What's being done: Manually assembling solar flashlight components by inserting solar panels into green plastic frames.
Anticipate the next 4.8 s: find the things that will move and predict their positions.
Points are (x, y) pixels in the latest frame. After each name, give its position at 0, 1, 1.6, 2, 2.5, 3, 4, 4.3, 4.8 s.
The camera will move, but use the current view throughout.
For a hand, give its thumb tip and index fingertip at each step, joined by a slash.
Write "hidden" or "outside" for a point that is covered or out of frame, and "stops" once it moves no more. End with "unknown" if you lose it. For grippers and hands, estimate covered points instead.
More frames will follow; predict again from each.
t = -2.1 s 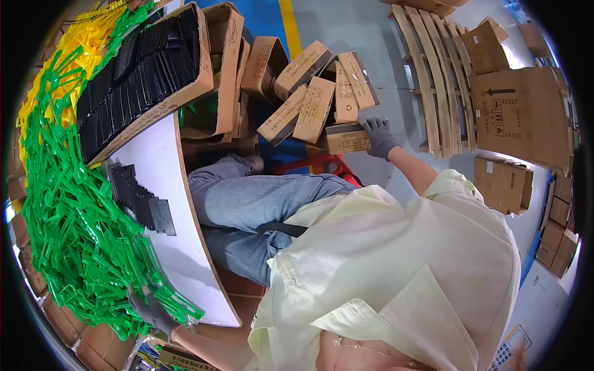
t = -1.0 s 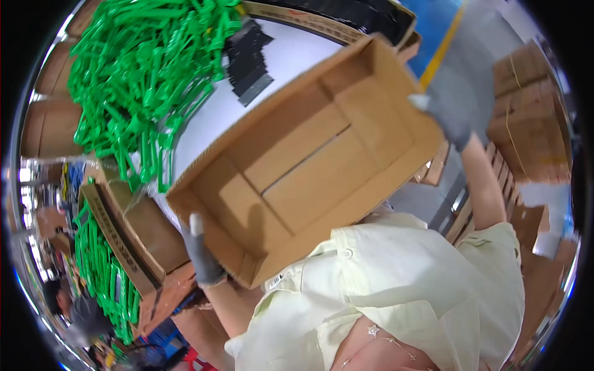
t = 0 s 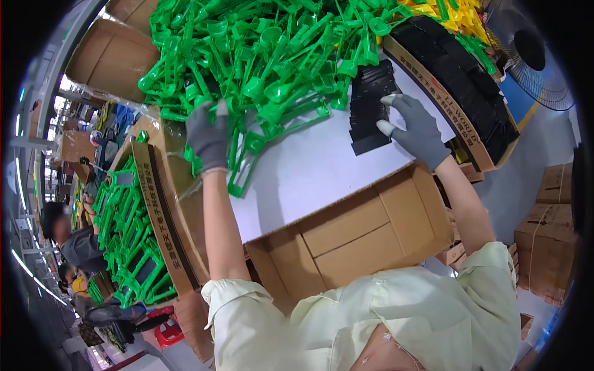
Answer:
green plastic flashlight frame: hidden hidden hidden (275, 153) (239, 142) (198, 146) (349, 197) (352, 198) (350, 205)
black rectangular solar panel: hidden hidden hidden hidden hidden (376, 126) (361, 192) (363, 194) (358, 204)
left hand: (227, 105)/(210, 100) (265, 121)/(253, 105) (318, 156)/(322, 120) (258, 180)/(256, 161) (205, 167)/(205, 156) (186, 163)/(174, 155) (329, 208)/(332, 197) (329, 209)/(334, 197) (338, 215)/(340, 204)
right hand: (383, 125)/(385, 99) (367, 132)/(367, 94) (338, 157)/(331, 138) (387, 145)/(388, 132) (374, 143)/(376, 129) (370, 129)/(372, 119) (371, 185)/(371, 179) (375, 187)/(374, 182) (375, 202)/(384, 185)

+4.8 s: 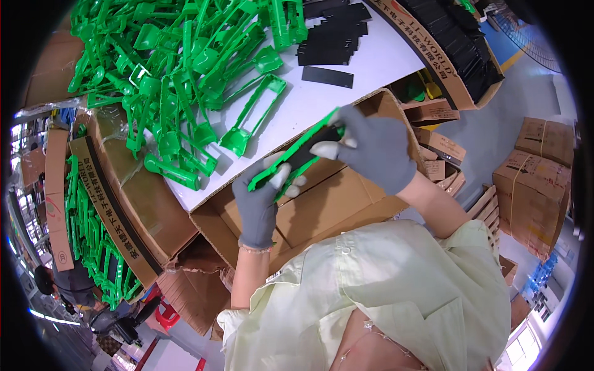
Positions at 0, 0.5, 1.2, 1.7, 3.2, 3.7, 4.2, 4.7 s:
green plastic flashlight frame: (295, 155) (324, 172) (381, 151) stops
green plastic flashlight frame: (253, 114) (253, 114) (260, 106) (258, 120) (315, 175) (344, 165) stops
green plastic flashlight frame: (251, 77) (251, 77) (251, 77) (251, 77) (251, 77) (251, 77) (237, 64) (282, 135)
black rectangular solar panel: (308, 150) (332, 171) (386, 157) stops
black rectangular solar panel: (328, 77) (328, 77) (324, 78) (330, 85) (321, 172) (350, 167) stops
black rectangular solar panel: hidden hidden hidden hidden hidden (324, 63) (331, 60) (307, 128)
left hand: (284, 167)/(286, 153) (307, 173)/(308, 163) (241, 135)/(229, 117) (236, 145)/(230, 128) (291, 177)/(295, 166) (287, 116)/(276, 121) (249, 73)/(247, 27) (258, 159)/(257, 139)
right hand: (328, 146)/(338, 126) (355, 169)/(361, 156) (341, 84)/(346, 71) (356, 83)/(356, 81) (349, 127)/(344, 82) (341, 67)/(345, 52) (345, 65)/(355, 57) (327, 123)/(323, 117)

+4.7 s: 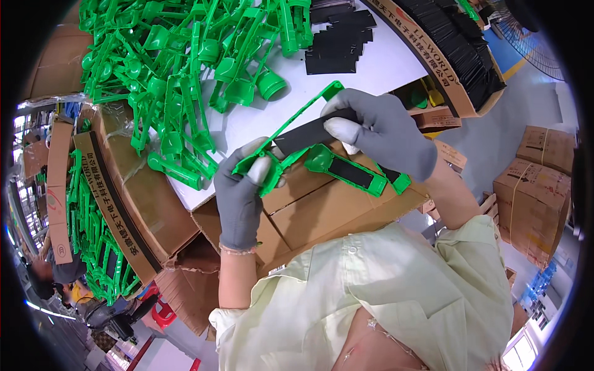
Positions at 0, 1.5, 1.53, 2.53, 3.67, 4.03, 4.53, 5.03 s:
green plastic flashlight frame: (288, 137) (310, 186) (310, 188) (324, 183) stops
green plastic flashlight frame: (249, 74) (249, 74) (249, 74) (244, 73) (306, 145) (301, 159) (288, 204) (289, 211)
black rectangular solar panel: (314, 132) (319, 186) (319, 188) (329, 185) stops
black rectangular solar panel: hidden hidden hidden (325, 70) (320, 143) (312, 158) (296, 203) (295, 211)
left hand: (264, 160)/(264, 140) (294, 192)/(294, 178) (292, 193)/(292, 181) (244, 91)/(224, 82) (283, 167)/(285, 150) (282, 179)/(281, 165) (273, 215)/(273, 206) (268, 213)/(258, 210)
right hand: (333, 127)/(329, 121) (341, 182)/(346, 166) (340, 182)/(345, 167) (325, 72)/(323, 60) (327, 137)/(328, 120) (328, 143)/(343, 106) (315, 197)/(328, 183) (338, 86)/(341, 71)

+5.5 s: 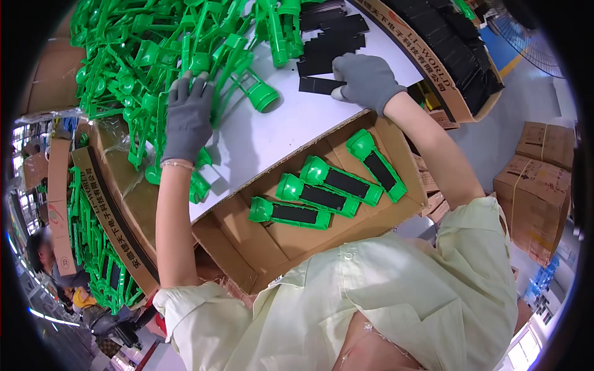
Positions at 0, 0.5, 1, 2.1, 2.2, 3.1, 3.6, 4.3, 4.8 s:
green plastic flashlight frame: (341, 181) (341, 181) (341, 181) (327, 175) (332, 172) (360, 182) stops
green plastic flashlight frame: (317, 195) (317, 195) (317, 195) (317, 195) (318, 192) (338, 186) stops
green plastic flashlight frame: (206, 79) (209, 117) (298, 164) (269, 237) (281, 228) (310, 211) stops
green plastic flashlight frame: hidden (240, 92) (240, 92) (240, 92) (240, 92) (248, 75) (274, 145) (298, 168) (289, 220)
black rectangular solar panel: (347, 184) (347, 184) (347, 184) (335, 178) (338, 177) (362, 186) stops
black rectangular solar panel: (323, 198) (323, 198) (323, 198) (323, 198) (323, 195) (340, 187) stops
black rectangular solar panel: (321, 86) (326, 93) (314, 162) (274, 236) (285, 229) (315, 214) stops
black rectangular solar panel: hidden hidden (326, 68) (326, 68) (326, 68) (324, 69) (312, 145) (313, 167) (297, 221)
left hand: (200, 104)/(209, 82) (198, 146)/(197, 123) (276, 185)/(281, 166) (250, 234)/(241, 230) (261, 220)/(243, 213) (241, 84)/(264, 43) (248, 162)/(251, 145) (292, 185)/(292, 168) (281, 228)/(279, 216)
right hand: (339, 88)/(344, 74) (346, 91)/(348, 87) (332, 151)/(330, 136) (326, 193)/(340, 172) (333, 188)/(348, 175) (340, 71)/(341, 59) (335, 135)/(332, 123) (327, 169)/(334, 140) (316, 210)/(332, 198)

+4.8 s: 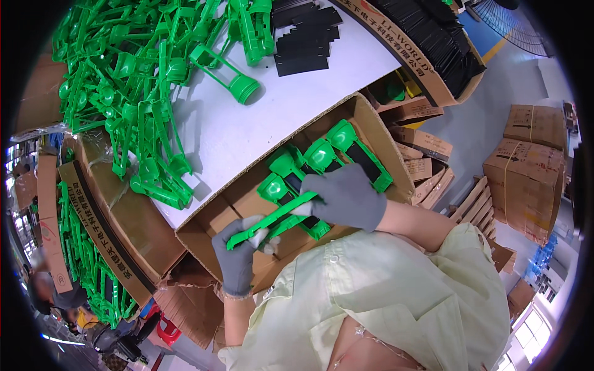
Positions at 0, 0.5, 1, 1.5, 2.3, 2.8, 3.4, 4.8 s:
green plastic flashlight frame: (272, 221) (256, 236) (259, 216) stops
green plastic flashlight frame: (225, 72) (225, 72) (221, 70) (252, 148) (274, 209) (241, 247) (248, 234) (248, 234)
green plastic flashlight frame: hidden hidden hidden (162, 141) (162, 141) (162, 141) (155, 142) (236, 145)
black rectangular solar panel: (279, 221) (261, 234) (264, 216) stops
black rectangular solar panel: (303, 67) (303, 67) (299, 61) (286, 140) (291, 202) (252, 243) (255, 233) (255, 233)
black rectangular solar panel: hidden hidden hidden (297, 68) (297, 68) (297, 68) (302, 68) (288, 153)
left hand: (265, 229)/(263, 217) (239, 234)/(238, 229) (247, 91)/(231, 63) (232, 165)/(235, 145) (268, 213)/(265, 196) (229, 242)/(222, 236) (186, 160)/(163, 147) (213, 171)/(210, 156)
right hand: (299, 208)/(314, 194) (312, 102)/(314, 78) (316, 69)/(323, 57) (316, 125)/(305, 117) (315, 191)/(316, 173) (309, 146)/(310, 119) (317, 74)/(324, 60) (312, 140)/(308, 129)

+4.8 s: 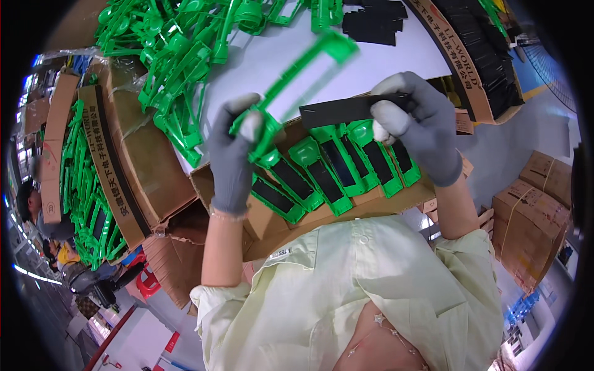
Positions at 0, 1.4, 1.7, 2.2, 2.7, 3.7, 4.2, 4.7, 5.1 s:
green plastic flashlight frame: (273, 198) (273, 198) (273, 198) (273, 198) (247, 203) (288, 200) (277, 200) (246, 203) (280, 189)
green plastic flashlight frame: (292, 93) (337, 153) (353, 192) (407, 134) (402, 129) stops
black rectangular solar panel: (273, 197) (273, 197) (273, 197) (273, 197) (258, 202) (297, 208) (286, 208) (285, 199) (284, 193)
black rectangular solar panel: (351, 110) (347, 158) (377, 148) (413, 138) (405, 135) stops
left hand: (257, 114)/(255, 101) (315, 175)/(317, 154) (340, 189)/(344, 175) (243, 175)/(221, 170) (231, 195)/(211, 162) (253, 189)/(262, 134) (240, 192)/(245, 133) (245, 180)/(223, 159) (240, 157)/(221, 154)
right hand: (376, 105)/(373, 95) (374, 152)/(396, 131) (382, 199)/(388, 188) (421, 163)/(428, 150) (389, 175)/(384, 149) (299, 214)/(303, 210) (307, 217)/(295, 206) (347, 176)/(332, 165) (363, 151)/(350, 140)

